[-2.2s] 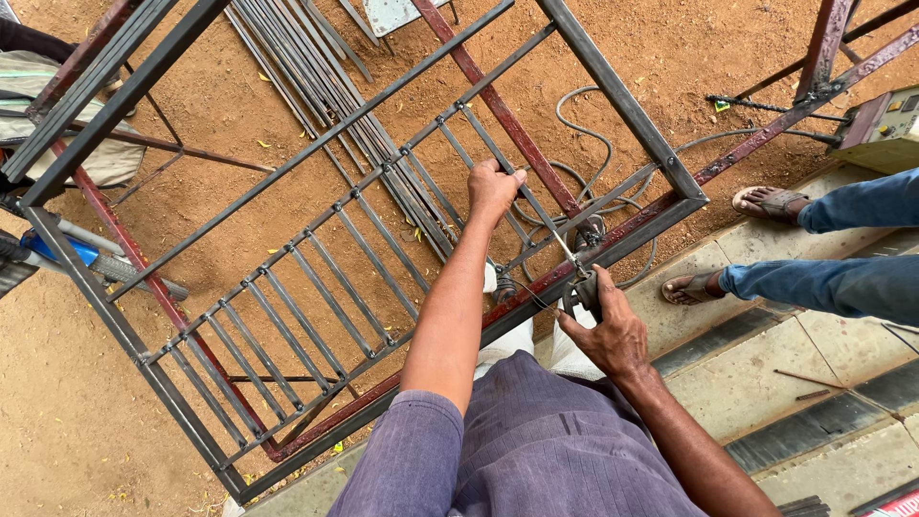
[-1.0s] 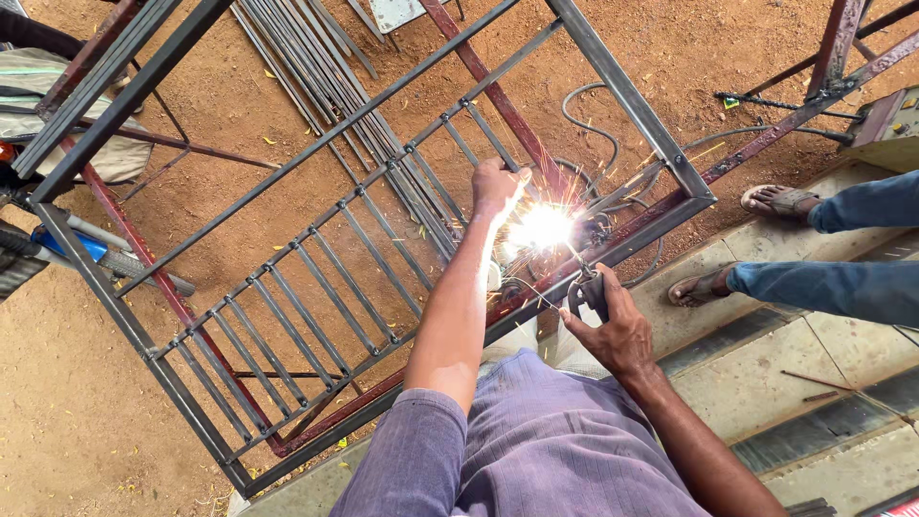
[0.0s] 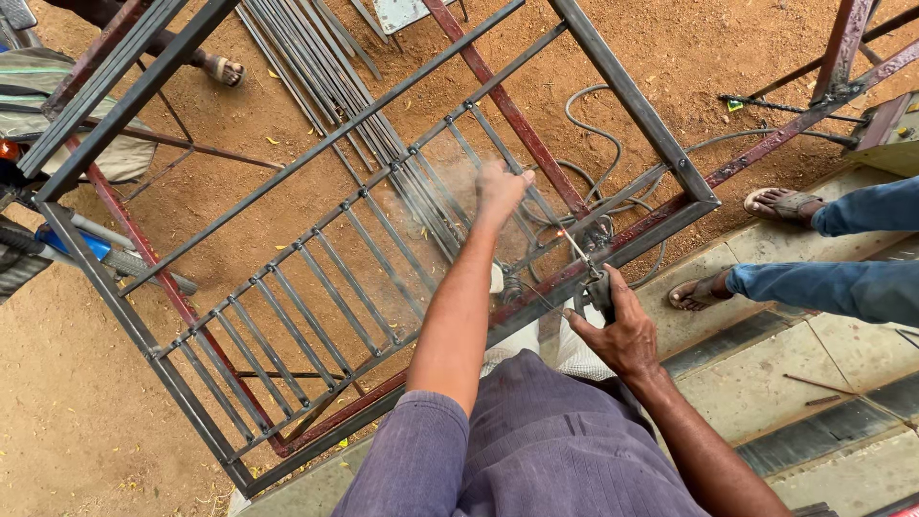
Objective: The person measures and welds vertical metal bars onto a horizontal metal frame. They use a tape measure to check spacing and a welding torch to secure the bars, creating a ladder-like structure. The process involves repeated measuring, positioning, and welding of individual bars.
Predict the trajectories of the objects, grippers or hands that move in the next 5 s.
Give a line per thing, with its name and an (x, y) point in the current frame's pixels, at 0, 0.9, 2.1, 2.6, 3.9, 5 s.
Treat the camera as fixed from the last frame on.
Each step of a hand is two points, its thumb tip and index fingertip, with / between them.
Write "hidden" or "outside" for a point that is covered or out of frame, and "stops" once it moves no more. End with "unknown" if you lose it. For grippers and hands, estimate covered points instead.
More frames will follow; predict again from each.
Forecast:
welding electrode holder: (596, 292) (598, 296) (689, 273) (797, 235) (860, 154) (878, 134)
left hand: (531, 176)/(519, 177) (529, 175)/(520, 174) (534, 180)/(520, 177) (531, 186)/(519, 185) (528, 210)/(501, 195) (524, 189)/(490, 171)
right hand: (569, 315)/(608, 263) (570, 319)/(608, 267) (652, 283)/(701, 253) (742, 241)/(806, 228) (800, 152)/(858, 142) (713, 245)/(772, 225)

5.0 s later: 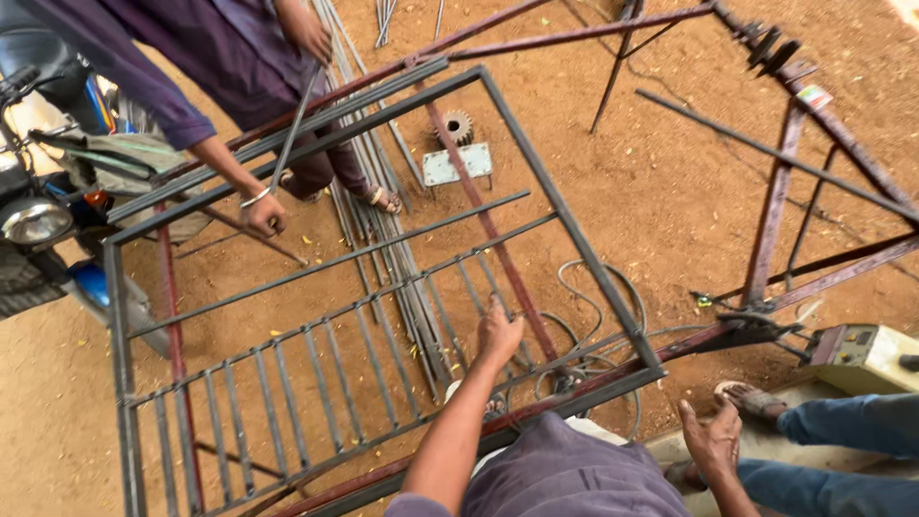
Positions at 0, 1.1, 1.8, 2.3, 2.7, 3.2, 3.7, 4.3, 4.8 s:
green and white tape measure: (454, 391) (454, 391) (454, 391) (454, 391) (483, 424) (558, 472) (596, 499) outside (652, 510)
left hand: (518, 316)/(492, 295) (530, 290)/(501, 268) (504, 313)/(479, 286) (502, 419)/(477, 371) (493, 441)/(488, 399) (575, 452)/(567, 456) (589, 469)/(590, 469) (520, 381)/(519, 406) (503, 372)/(515, 388)
right hand: (676, 400)/(726, 392) outside outside outside outside/(664, 516) (597, 501)/(626, 442) (578, 503)/(598, 468) outside/(620, 491) (641, 515)/(650, 478)

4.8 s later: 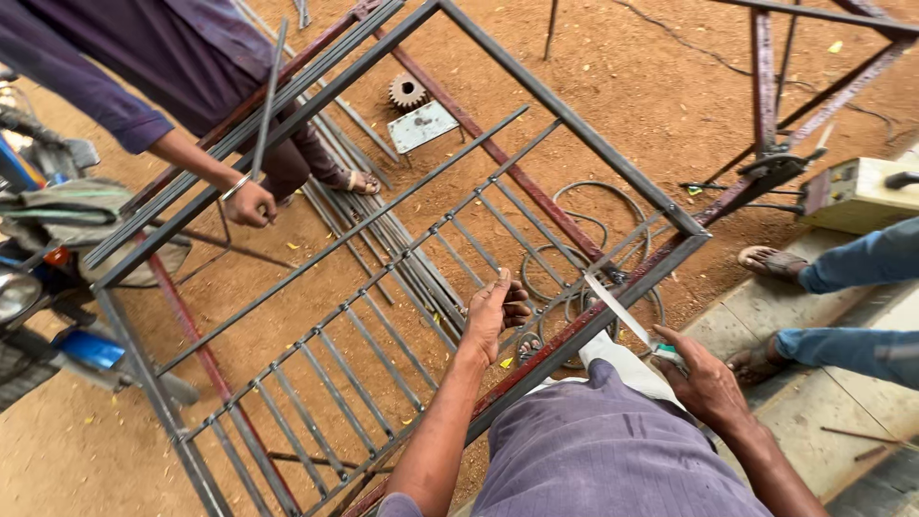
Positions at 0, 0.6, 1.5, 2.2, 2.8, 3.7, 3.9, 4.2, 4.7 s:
green and white tape measure: (666, 353) (859, 328) (820, 412) (764, 307) (620, 316) (484, 324) (545, 335) (578, 345) (619, 298)
short square steel bar: hidden outside (824, 267) (527, 264) (398, 418) (402, 390) (437, 334) (481, 266) (489, 262)
short square steel bar: hidden outside (901, 416) (794, 262) (401, 297) (359, 322) stops
left hand: (502, 273)/(517, 288) (468, 292)/(475, 296) (754, 261)/(829, 193) (531, 284)/(522, 283) (401, 446)/(408, 458) (381, 398)/(386, 399) (416, 334)/(417, 339) (472, 259)/(474, 265) (486, 250)/(485, 255)
right hand: (658, 363)/(658, 330) outside/(874, 291) (875, 402)/(855, 395) (807, 254)/(794, 263) (459, 326)/(464, 320) (481, 286)/(490, 281) (544, 301)/(551, 304) (578, 313)/(573, 327) (610, 275)/(605, 285)

